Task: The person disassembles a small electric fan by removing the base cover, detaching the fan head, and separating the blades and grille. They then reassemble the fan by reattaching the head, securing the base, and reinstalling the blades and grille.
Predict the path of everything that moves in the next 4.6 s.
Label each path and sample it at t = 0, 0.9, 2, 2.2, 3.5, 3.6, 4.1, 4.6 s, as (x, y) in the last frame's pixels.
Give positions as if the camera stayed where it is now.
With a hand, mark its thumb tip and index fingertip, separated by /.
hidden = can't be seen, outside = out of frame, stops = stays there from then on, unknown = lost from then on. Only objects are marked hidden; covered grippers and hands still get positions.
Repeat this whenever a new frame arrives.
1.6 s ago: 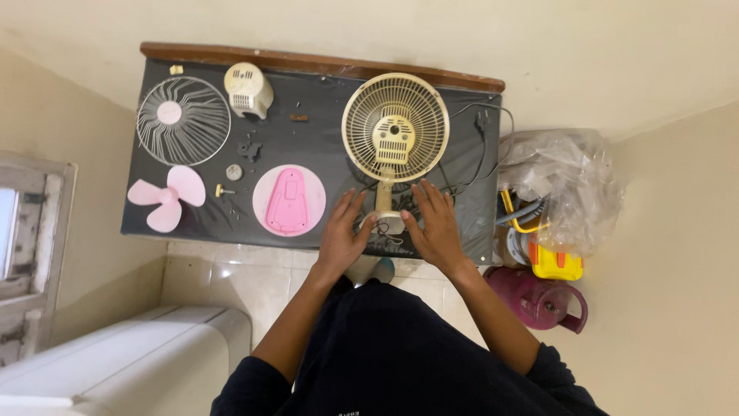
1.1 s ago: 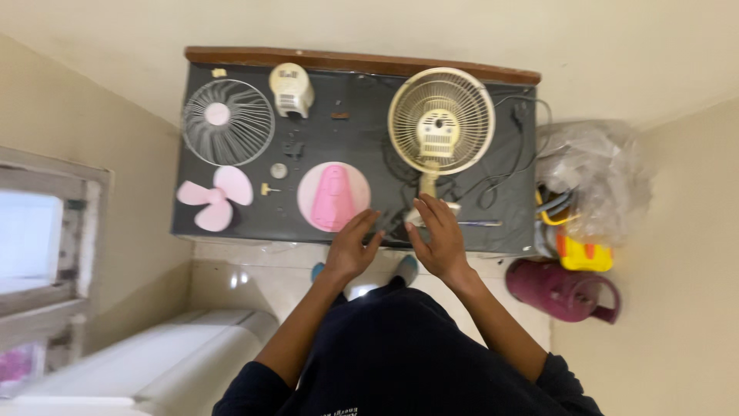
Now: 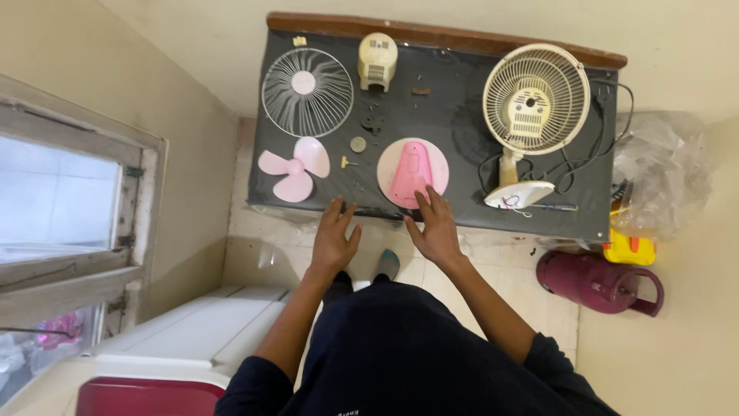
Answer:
left hand: (359, 227)/(353, 205) (304, 209)/(293, 184) (296, 202)/(278, 173) (295, 202)/(278, 174) (374, 217)/(362, 187) (383, 219)/(372, 190) (427, 211)/(421, 179) (487, 202)/(482, 169)
right hand: (407, 218)/(418, 191) (368, 199)/(382, 172) (361, 189)/(374, 162) (362, 189)/(375, 162) (432, 211)/(454, 182) (443, 211)/(465, 182) (484, 207)/(508, 185) (556, 197)/(584, 179)

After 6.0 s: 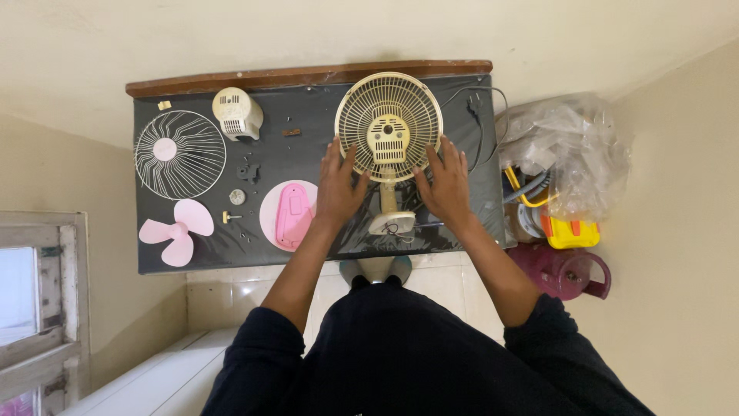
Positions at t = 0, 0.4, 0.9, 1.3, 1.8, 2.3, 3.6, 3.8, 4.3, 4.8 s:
left hand: (367, 173)/(353, 145) (365, 169)/(353, 140) (353, 151)/(335, 125) (346, 151)/(343, 132) (346, 151)/(342, 129) (352, 152)/(346, 130) (377, 176)/(381, 169) (383, 181)/(386, 169) (382, 178)/(386, 170) (369, 174)/(371, 167)
right hand: (415, 171)/(429, 145) (411, 155)/(424, 130) (430, 145)/(446, 116) (431, 152)/(435, 124) (428, 154)/(431, 127) (419, 153)/(427, 133) (386, 161)/(386, 153) (388, 159)/(386, 152) (397, 154)/(390, 148) (413, 145)/(397, 143)

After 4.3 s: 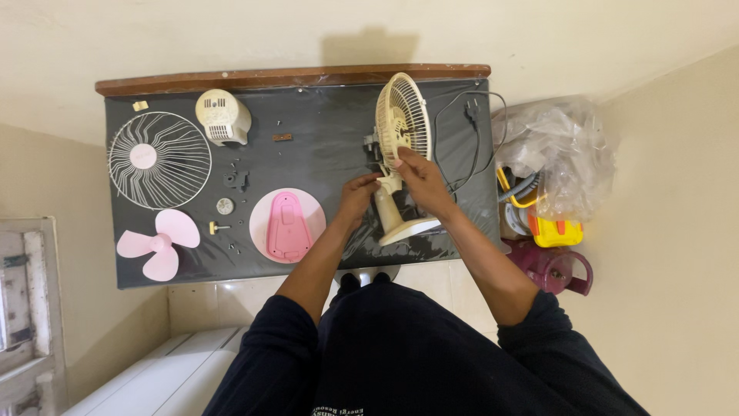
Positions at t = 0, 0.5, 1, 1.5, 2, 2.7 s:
cream electric fan body with rear grille and stand: (394, 155) (387, 156) (381, 159) (386, 158) (385, 160) (379, 161)
left hand: (379, 183)/(383, 175) (368, 181)/(369, 173) (366, 174)/(363, 167) (387, 174)/(382, 167) (383, 169)/(375, 163) (367, 173)/(349, 151)
right hand: (396, 162)/(390, 155) (415, 153)/(398, 151) (428, 151)/(405, 145) (430, 161)/(413, 157) (420, 165)/(416, 172) (418, 165)/(420, 150)

